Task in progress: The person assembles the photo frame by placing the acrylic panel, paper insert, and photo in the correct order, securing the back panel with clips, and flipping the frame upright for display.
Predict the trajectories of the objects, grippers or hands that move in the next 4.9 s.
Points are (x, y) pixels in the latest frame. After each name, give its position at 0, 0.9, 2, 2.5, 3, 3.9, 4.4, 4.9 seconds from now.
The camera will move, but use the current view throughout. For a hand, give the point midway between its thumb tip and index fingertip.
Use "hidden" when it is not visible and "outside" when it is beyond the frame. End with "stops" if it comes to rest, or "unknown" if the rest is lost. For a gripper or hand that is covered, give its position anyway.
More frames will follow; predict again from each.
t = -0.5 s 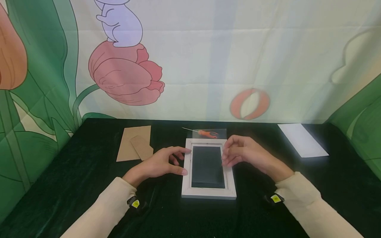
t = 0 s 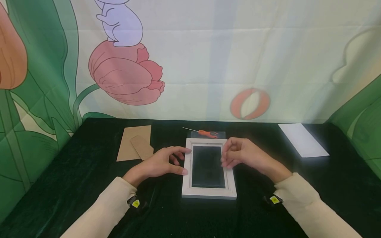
clear acrylic panel: (208, 158) (208, 161) (208, 163) (208, 164) stops
right hand: (220, 152) (219, 150) (220, 141) (219, 141) (219, 142) stops

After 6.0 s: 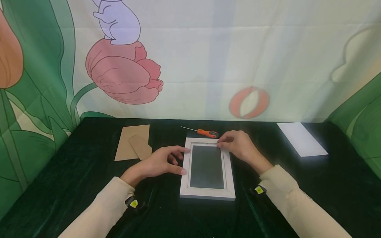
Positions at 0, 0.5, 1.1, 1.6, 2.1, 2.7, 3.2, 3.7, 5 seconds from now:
right hand: (216, 142) (216, 142) (223, 136) (237, 123) (252, 117) (271, 115) (281, 117) (288, 120) (299, 132)

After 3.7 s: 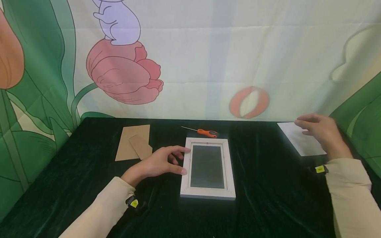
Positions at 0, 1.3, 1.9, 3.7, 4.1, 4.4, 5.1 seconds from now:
white paper sheet: (302, 139) (302, 139) (302, 143) (248, 123) (237, 124) (228, 129) (212, 144)
right hand: (289, 120) (300, 131) (300, 134) (257, 113) (247, 116) (238, 121) (223, 134)

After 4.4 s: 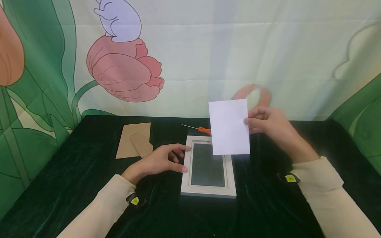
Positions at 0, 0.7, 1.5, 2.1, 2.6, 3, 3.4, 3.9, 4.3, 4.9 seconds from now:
white paper sheet: (230, 128) (213, 142) (210, 153) (210, 153) (209, 153) (208, 155) (208, 157) (209, 157) (208, 160) (208, 161)
right hand: (240, 119) (224, 133) (221, 142) (219, 136) (219, 139) (219, 141) (219, 142) (219, 141) (220, 148) (216, 144)

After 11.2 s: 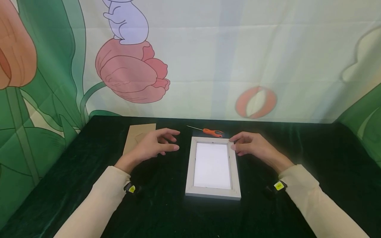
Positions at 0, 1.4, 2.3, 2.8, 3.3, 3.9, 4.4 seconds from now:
left hand: (179, 138) (143, 118) (138, 128) (138, 128) (137, 130) (136, 127) (133, 121)

